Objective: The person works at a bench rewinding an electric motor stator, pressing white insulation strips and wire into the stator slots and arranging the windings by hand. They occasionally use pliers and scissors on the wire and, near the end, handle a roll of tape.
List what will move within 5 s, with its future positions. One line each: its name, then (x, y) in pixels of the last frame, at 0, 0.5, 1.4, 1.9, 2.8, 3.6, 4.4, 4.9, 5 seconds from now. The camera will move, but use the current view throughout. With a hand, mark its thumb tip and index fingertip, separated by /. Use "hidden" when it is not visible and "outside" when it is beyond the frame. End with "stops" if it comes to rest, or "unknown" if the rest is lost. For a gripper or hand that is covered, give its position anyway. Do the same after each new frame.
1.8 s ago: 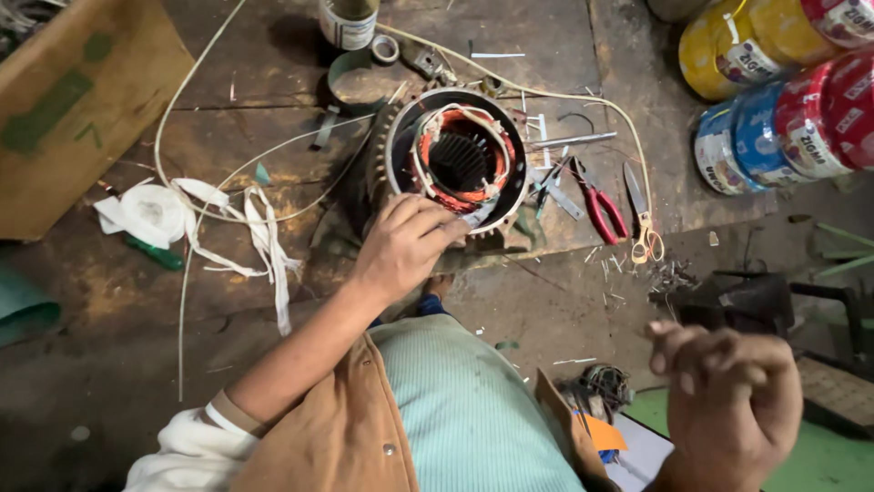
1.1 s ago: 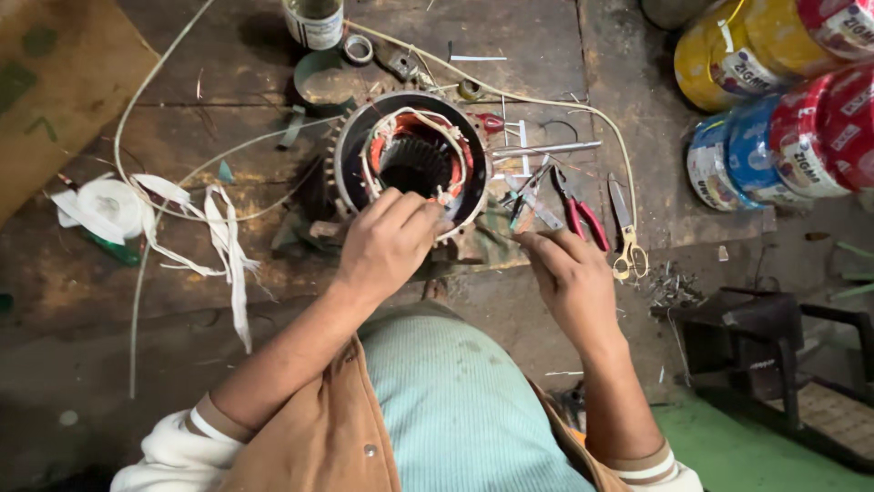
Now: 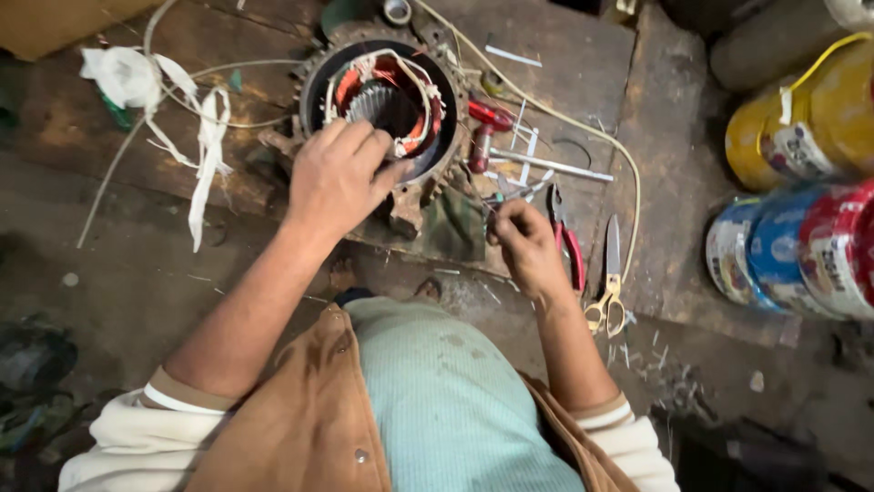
gold-handled scissors: (612, 283) (612, 283) (612, 283) (612, 283) (612, 283) (612, 283) (600, 273) (603, 298) (593, 305)
white insulation sleeve: (141, 123) (141, 123) (286, 204) (362, 262) (436, 226) (397, 183) (645, 122) (770, 91) (722, 191)
left hand: (407, 172)/(386, 145) (303, 239)/(285, 232) (260, 324)/(269, 309) (320, 216)/(337, 215) (376, 163)/(383, 144) (452, 330)/(486, 322) outside (745, 99)/(730, 93) (639, 198)/(632, 192)
right hand: (495, 222)/(497, 223) (441, 297)/(441, 291) (289, 338)/(270, 270) (443, 348)/(447, 327) (461, 332)/(469, 317) (485, 352)/(509, 336) (579, 308)/(597, 298) (571, 319)/(567, 323) (564, 330)/(556, 334)

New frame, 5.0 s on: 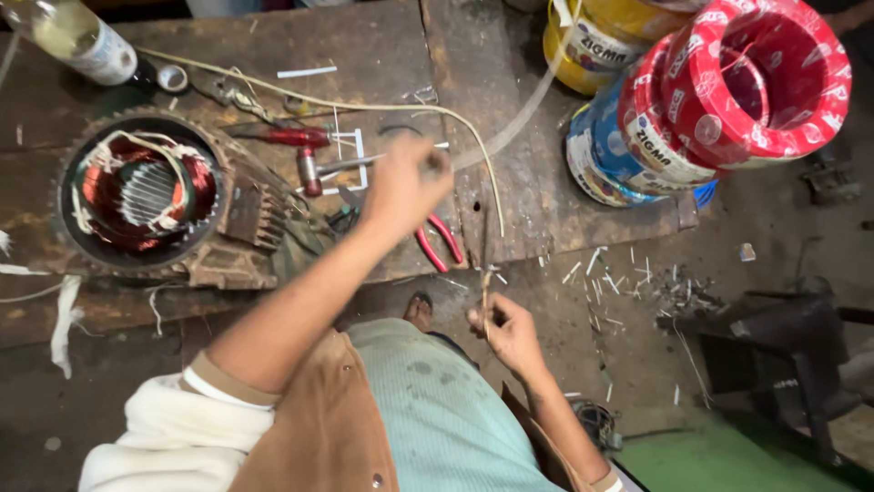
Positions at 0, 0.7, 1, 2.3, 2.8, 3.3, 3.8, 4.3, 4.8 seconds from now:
gold-handled scissors: (485, 277) (484, 243) (476, 239) (423, 228) stops
white insulation sleeve: (519, 123) (493, 127) hidden (487, 128) (529, 138) (550, 215) (538, 225) (515, 222) (531, 253)
left hand: (451, 162)/(443, 158) (439, 236)/(434, 221) (453, 306)/(469, 298) outside (256, 272)/(244, 255) (317, 284)/(311, 280) (336, 291)/(338, 278) (334, 292)/(331, 280) (353, 299)/(327, 284)
right hand: (471, 312)/(475, 317) (504, 273)/(510, 269) (486, 268)/(467, 275) (459, 242)/(451, 242) (442, 255)/(436, 242) (453, 273)/(454, 255) (406, 277)/(413, 255) (386, 278)/(390, 259) (388, 274)/(389, 260)

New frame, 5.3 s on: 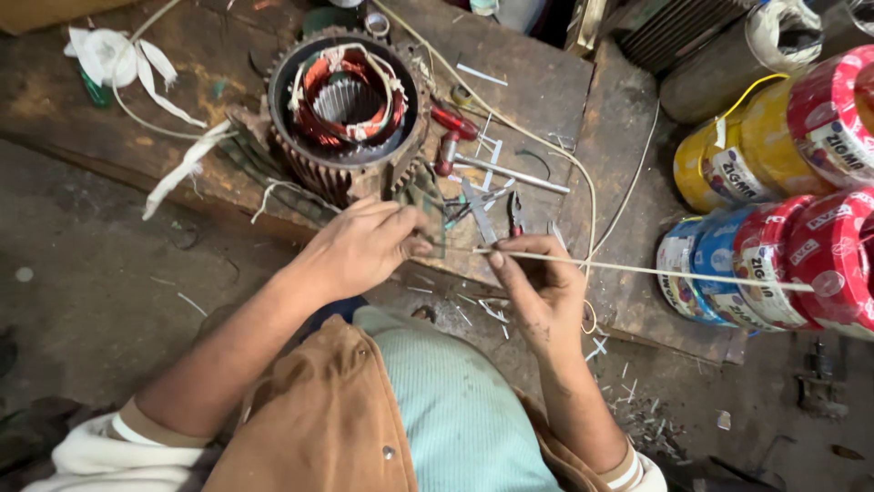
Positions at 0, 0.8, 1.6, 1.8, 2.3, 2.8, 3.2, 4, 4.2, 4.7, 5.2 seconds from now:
white insulation sleeve: (645, 271) (536, 196) (419, 233) (413, 242) (398, 267) (368, 225) (368, 225) (354, 229) (287, 213) (325, 209) (363, 215)
long white insulation sleeve: (116, 85) (116, 85) (116, 85) (116, 85) (116, 85) (141, 110) (137, 64) (391, 325) (373, 197) (276, 231) (372, 228)
left hand: (427, 247)/(427, 225) (347, 184)/(361, 160) (363, 204)/(370, 191) (389, 265)/(404, 230) (372, 240)/(382, 227) (203, 168)/(210, 141) (244, 235)/(252, 224) (327, 217)/(350, 205) (310, 204)/(327, 201) (356, 216)/(365, 183) (357, 220)/(368, 209)
right hand: (495, 262)/(502, 252) (399, 201)/(401, 201) (491, 247)/(489, 248) (486, 280)/(479, 270) (523, 387)/(504, 372) (416, 349)/(422, 326) (318, 279)/(335, 227) (543, 337)/(549, 320) (433, 276)/(443, 253) (365, 225)/(374, 205) (420, 300)/(426, 281)

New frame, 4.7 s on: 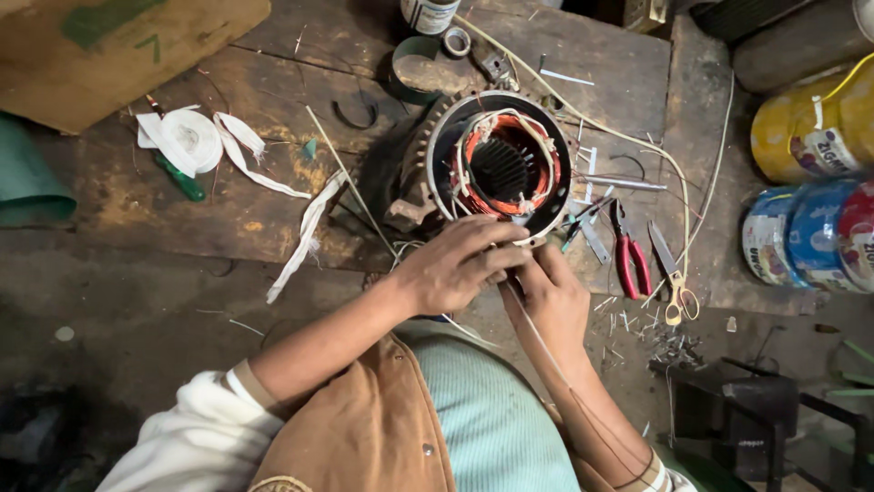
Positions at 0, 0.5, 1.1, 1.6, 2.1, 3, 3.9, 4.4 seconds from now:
gold-handled scissors: (675, 277) (675, 277) (675, 277) (675, 277) (636, 271) (608, 280) (660, 257) (660, 257)
white insulation sleeve: (516, 301) (543, 293) (501, 273) (501, 273) (501, 273) (501, 273) (501, 273) (544, 277)
long white insulation sleeve: (471, 332) (574, 310) (555, 256) outside (854, 210) (734, 142) (820, 301) outside
left hand: (504, 277)/(527, 253) (490, 272)/(505, 262) (599, 339)/(603, 325) (813, 255)/(796, 239) unknown
right hand: (503, 278)/(514, 259) (583, 348)/(585, 329) (598, 352)/(619, 346) (644, 338)/(658, 329) (631, 303)/(646, 293) (605, 301)/(617, 297) (705, 303)/(694, 290) (734, 320)/(739, 299)

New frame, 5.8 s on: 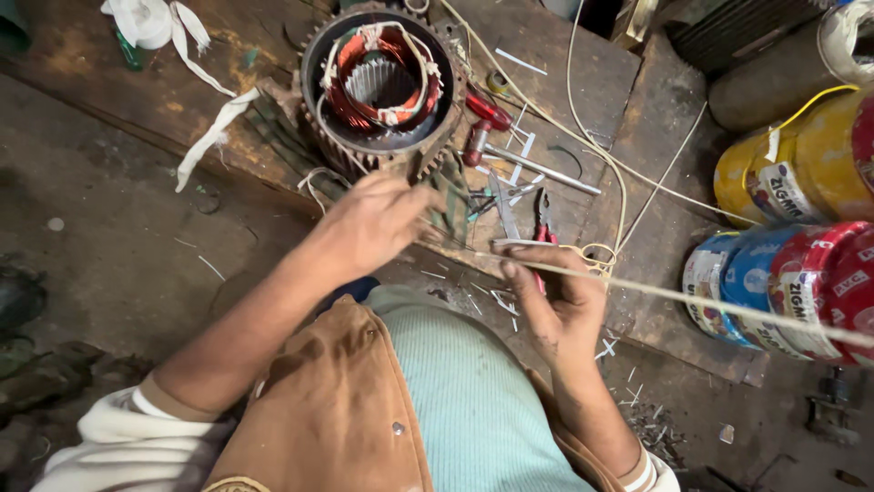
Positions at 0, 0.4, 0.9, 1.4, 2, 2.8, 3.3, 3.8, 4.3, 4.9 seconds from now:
white insulation sleeve: (328, 144) (332, 154) (342, 140) (344, 155) (348, 157) (341, 149) (340, 148) (335, 136) (335, 129) hidden
long white insulation sleeve: (683, 298) (657, 230) (656, 242) (623, 260) (618, 279) (619, 333) (620, 324) (596, 329) (593, 363) (563, 317)
left hand: (431, 227)/(445, 201) (424, 213)/(437, 198) (427, 225)/(435, 211) (417, 247)/(425, 234) (414, 250)/(428, 244) (414, 244)/(424, 237) (412, 233)/(430, 234) (426, 254)/(431, 226) (431, 242)/(448, 197) (422, 231)/(436, 213)
right hand: (510, 267)/(517, 254) (504, 237)/(512, 225) (513, 248)/(510, 259) (494, 274)/(499, 268) (485, 279)/(490, 281) (520, 316)/(546, 311) (528, 334)/(564, 307) (529, 305)/(557, 314) (525, 303)/(537, 313) (529, 304)/(532, 301)

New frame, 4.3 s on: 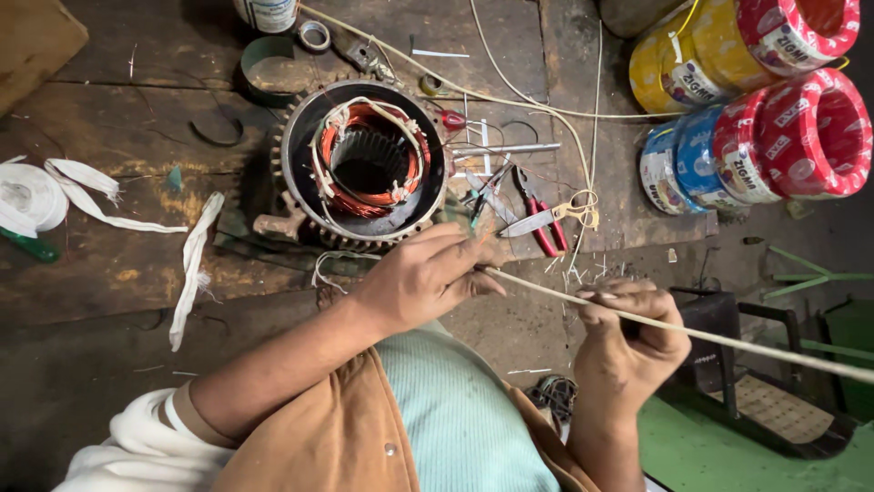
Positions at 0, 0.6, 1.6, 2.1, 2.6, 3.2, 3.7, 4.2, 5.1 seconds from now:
gold-handled scissors: (557, 213) (557, 213) (557, 213) (557, 213) (557, 213) (557, 213) (535, 214) stops
white insulation sleeve: (362, 238) hidden (348, 234) (343, 229) (342, 238) (380, 265) stops
long white insulation sleeve: (690, 332) (640, 299) (669, 325) (663, 298) (804, 324) (558, 180) (541, 141) stops
left hand: (498, 291)/(497, 249) (467, 276)/(475, 257) (453, 287)/(465, 272) (425, 269)/(445, 260) (410, 272)/(433, 261) (341, 291)/(337, 282) (344, 360)/(338, 352) (360, 367)/(349, 354) outside
right hand: (597, 300)/(610, 305) (592, 296)/(596, 293) (527, 297)/(542, 292) (519, 289)/(522, 277) outside/(866, 322) (539, 221)/(535, 211) (552, 184)/(553, 173) (549, 186)/(547, 176) (420, 292)/(412, 274)

